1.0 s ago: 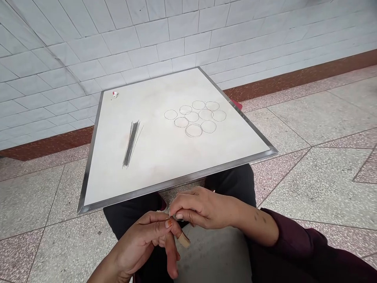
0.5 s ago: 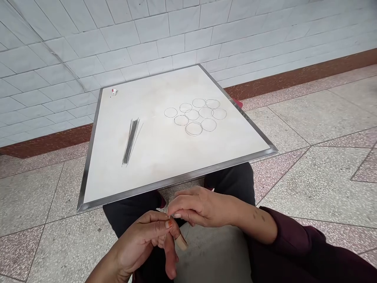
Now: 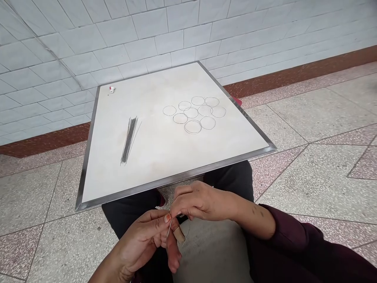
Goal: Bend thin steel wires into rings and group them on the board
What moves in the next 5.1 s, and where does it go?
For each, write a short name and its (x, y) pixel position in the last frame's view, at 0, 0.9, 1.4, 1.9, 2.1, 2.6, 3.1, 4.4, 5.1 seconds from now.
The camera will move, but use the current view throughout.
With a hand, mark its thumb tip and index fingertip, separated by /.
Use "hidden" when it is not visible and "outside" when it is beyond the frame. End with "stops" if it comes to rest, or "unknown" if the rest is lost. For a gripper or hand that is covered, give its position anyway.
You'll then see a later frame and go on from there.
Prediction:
thin steel wire ring: (170, 226) (178, 227) (184, 211) (182, 206) (178, 204) (182, 207) (188, 210) (184, 211) (183, 208)
left hand: (172, 214)/(178, 238) (175, 214)/(179, 227) (173, 208)/(176, 211) (172, 210)/(171, 213) (169, 206)/(166, 210) (171, 205)/(172, 213) (176, 209)/(177, 218) (172, 211)/(173, 216) (170, 208)/(172, 213)
right hand: (179, 214)/(171, 219) (176, 209)/(174, 212) (176, 192)/(169, 195) (176, 186)/(171, 192) (176, 185)/(170, 190) (175, 193)/(169, 194) (176, 195)/(172, 198) (179, 204)/(172, 195) (175, 197)/(170, 191)

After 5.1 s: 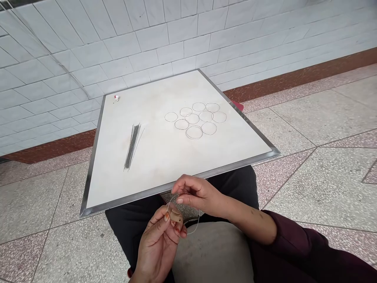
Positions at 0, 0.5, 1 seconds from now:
thin steel wire ring: (184, 214) (181, 210) (165, 197)
left hand: (172, 214)/(173, 219) (170, 213)/(171, 220) (155, 203)/(153, 206)
right hand: (176, 203)/(171, 196) (177, 195)/(179, 199) (179, 219)/(175, 205)

